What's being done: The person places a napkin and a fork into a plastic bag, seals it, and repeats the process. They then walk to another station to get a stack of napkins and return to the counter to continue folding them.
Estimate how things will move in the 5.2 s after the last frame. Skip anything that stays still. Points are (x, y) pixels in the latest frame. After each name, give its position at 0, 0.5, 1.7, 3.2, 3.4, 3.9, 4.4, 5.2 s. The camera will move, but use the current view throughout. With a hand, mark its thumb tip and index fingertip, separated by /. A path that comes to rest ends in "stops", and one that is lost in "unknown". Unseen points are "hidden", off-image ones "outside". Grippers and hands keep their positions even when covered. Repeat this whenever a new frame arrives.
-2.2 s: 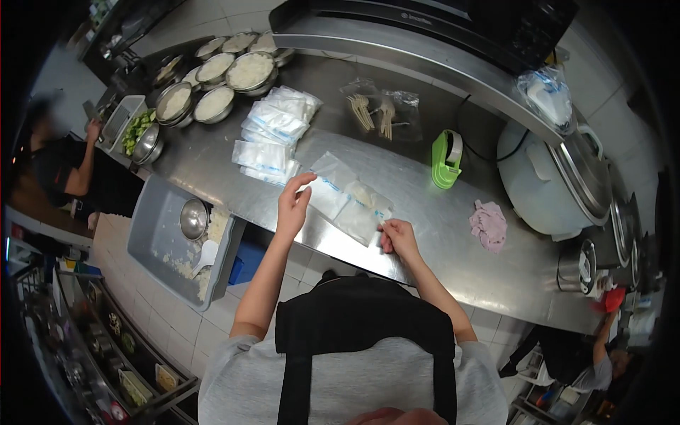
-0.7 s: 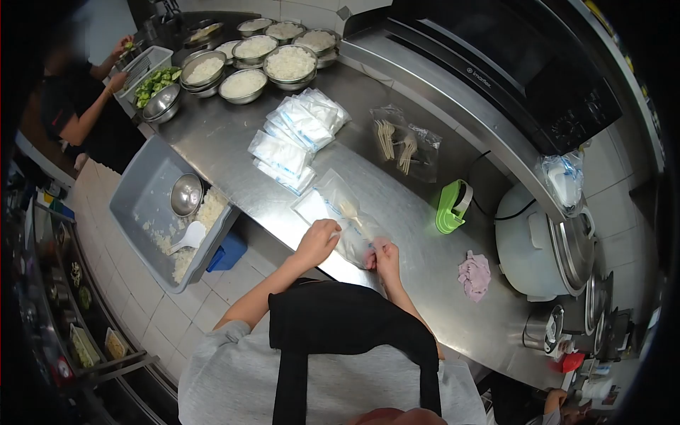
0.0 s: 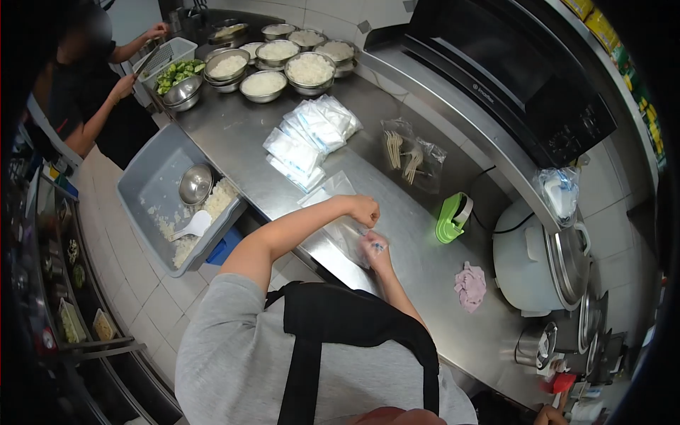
clear plastic bag with napkin and cutlery: (340, 221) (351, 222) (396, 201) (362, 237) (359, 236) (369, 212) (357, 243) (365, 234)
left hand: (369, 222)/(369, 220) (347, 189)/(346, 191) (342, 186)/(346, 188) (322, 245)/(326, 242) (318, 241)/(322, 238) (321, 203)/(325, 205) (317, 234)/(314, 236) (349, 238)/(362, 228)
right hand: (362, 237)/(360, 239) (387, 236)/(386, 232) (472, 174)/(474, 166) (354, 261)/(359, 249) (369, 252)/(371, 251) (417, 210)/(419, 209) (400, 243)/(399, 246) (421, 222)/(424, 223)

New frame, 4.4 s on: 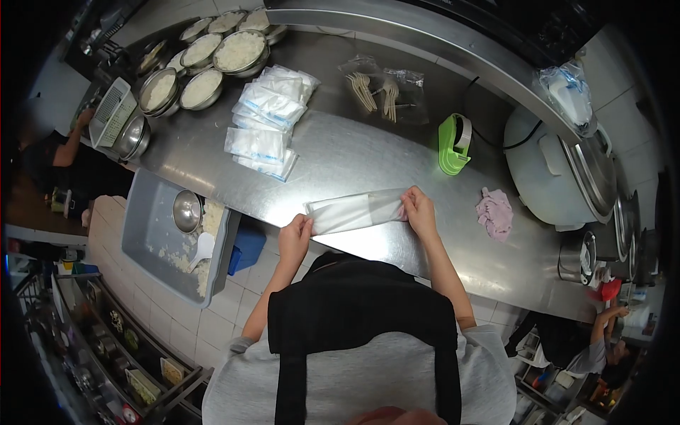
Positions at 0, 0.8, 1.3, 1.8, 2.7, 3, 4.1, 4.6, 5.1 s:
clear plastic bag with napkin and cutlery: (356, 211) (362, 200) (345, 204) (358, 190) (359, 197) (358, 205) (341, 197) (339, 210) (321, 205)
left hand: (311, 218)/(309, 222) (344, 210)/(356, 193) (325, 218)/(336, 221) (336, 205)/(352, 203) (355, 198)/(366, 194) (360, 208)/(373, 204) (342, 213)/(339, 209) (333, 202)/(351, 203) (315, 205)/(325, 201)
right hand: (402, 194)/(403, 197) (417, 168)/(421, 166) (414, 170)/(411, 172) (380, 154)/(370, 154) (363, 165)/(365, 168) (372, 149)/(366, 149) (360, 210)/(362, 211) (359, 208)/(360, 214) (475, 151)/(476, 151)

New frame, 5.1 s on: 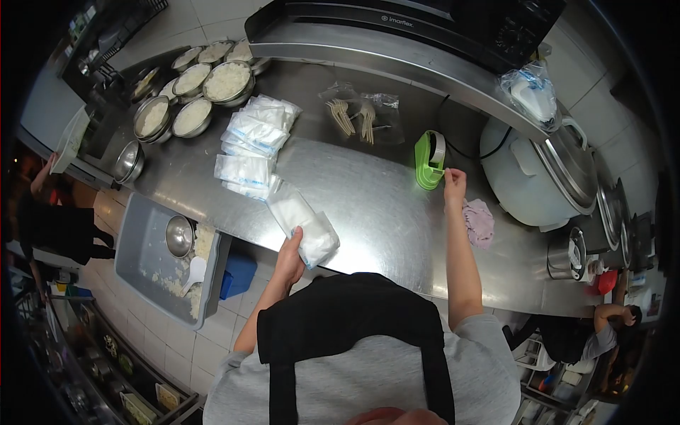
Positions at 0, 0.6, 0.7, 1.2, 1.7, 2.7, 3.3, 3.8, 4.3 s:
clear plastic bag with napkin and cutlery: (304, 223) (298, 239) (299, 239) (310, 239) (323, 251) (256, 186) hidden hidden hidden
left hand: (298, 223)/(308, 221) (292, 235)/(303, 232) (293, 236)/(304, 233) (302, 232)/(314, 230) (308, 244)/(327, 241) (331, 195)/(335, 188) (415, 392)/(417, 389) (403, 387)/(407, 374) outside
right hand: (449, 164)/(451, 164) (440, 166)/(440, 165) (438, 171)/(439, 169) (395, 203)/(393, 195) (324, 238)/(325, 196) (391, 289)/(396, 281) outside outside outside

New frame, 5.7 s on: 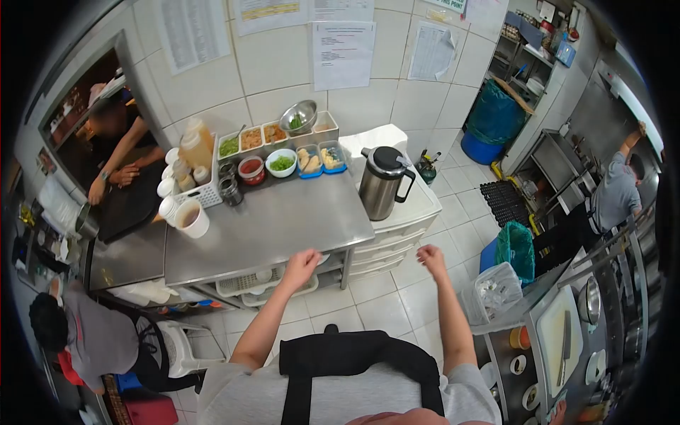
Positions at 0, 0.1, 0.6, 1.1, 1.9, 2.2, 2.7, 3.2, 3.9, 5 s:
large plastic-wrapped pack of napkins: (372, 141) (372, 141) (379, 129) (379, 122) (392, 108) (400, 95) (401, 101) (405, 103) (400, 108) (397, 119)
stack of white napkins: hidden hidden hidden hidden hidden hidden hidden hidden (404, 107) (403, 61)
left hand: (317, 255)/(316, 258) (326, 214)/(330, 217) (353, 155)/(348, 160) (367, 134)/(364, 130) (394, 74)/(394, 66) (398, 78)/(399, 70) (392, 87)/(392, 85) (399, 72)/(399, 72) (393, 75)/(393, 75) (397, 68)/(384, 66)
right hand: (418, 248)/(417, 248) (431, 220)/(430, 220) (390, 139)/(393, 130) (397, 136)/(402, 131) (401, 148)/(401, 151) (412, 97)/(411, 94) (408, 78)/(410, 78) (400, 89)/(396, 91) (400, 94)/(395, 93) (400, 108)/(399, 107)

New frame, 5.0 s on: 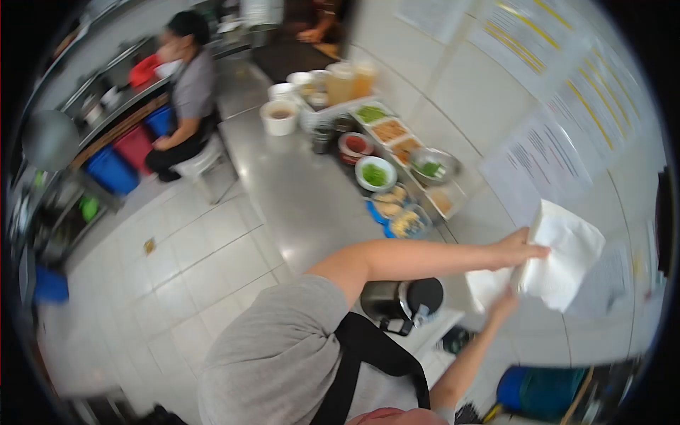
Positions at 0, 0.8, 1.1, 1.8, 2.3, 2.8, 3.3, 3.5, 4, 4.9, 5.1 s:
stack of white napkins: (560, 255) (168, 206) (101, 251) (72, 257) (67, 215) (56, 182) (70, 158) (76, 147) (91, 134) (85, 143) (82, 150)
left hand: (544, 251)/(542, 232) (158, 216)/(166, 207) (98, 258)/(105, 254) (73, 261)/(75, 261) (64, 218)/(68, 218) (53, 185)/(57, 186) (66, 161)/(71, 161) (72, 149)/(76, 148) (89, 108)/(88, 106) (96, 106)/(98, 103) (97, 104)/(99, 102)
right hand: (509, 285)/(511, 282) (452, 203)/(455, 190) (87, 199)/(80, 181) (74, 161)/(74, 148) (78, 143)/(78, 134) (71, 147)/(73, 142) (69, 152)/(73, 150) (76, 143)/(80, 141) (91, 133)/(96, 129) (82, 145)/(88, 142) (79, 153)/(85, 150)

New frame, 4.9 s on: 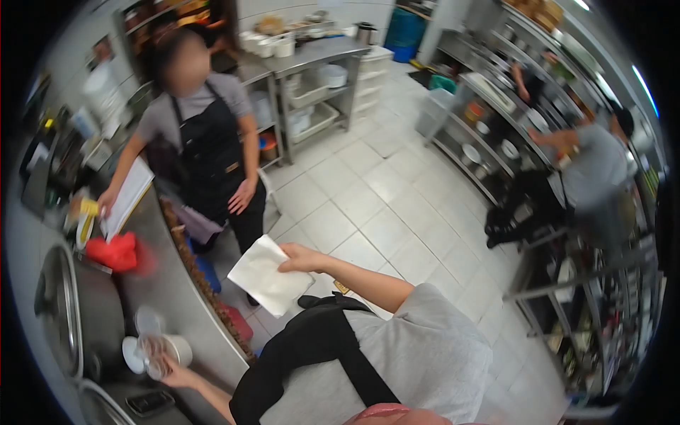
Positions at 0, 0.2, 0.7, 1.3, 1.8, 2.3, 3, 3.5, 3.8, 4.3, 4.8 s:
stack of white napkins: (270, 275) (288, 277) (300, 257) (322, 272) (306, 318) (264, 342) (207, 133) (250, 342) (289, 343) (286, 266) outside
left hand: (160, 352)/(151, 356) (156, 347)/(149, 357) (176, 359)/(157, 379) (307, 280)/(301, 270) (303, 330)/(296, 322) (262, 356)/(254, 347) (205, 371)/(198, 347) (218, 347)/(220, 326) (247, 352)/(246, 324) (387, 420)/(370, 411) outside
right hand: (279, 269)/(267, 256) (299, 271)/(287, 257) (312, 252)/(301, 239) (331, 259)/(317, 248) (333, 250)/(335, 254) (431, 392)/(426, 409) (228, 156)/(239, 134) (272, 344)/(248, 347) (324, 342)/(299, 354) (281, 264)/(269, 267) outside

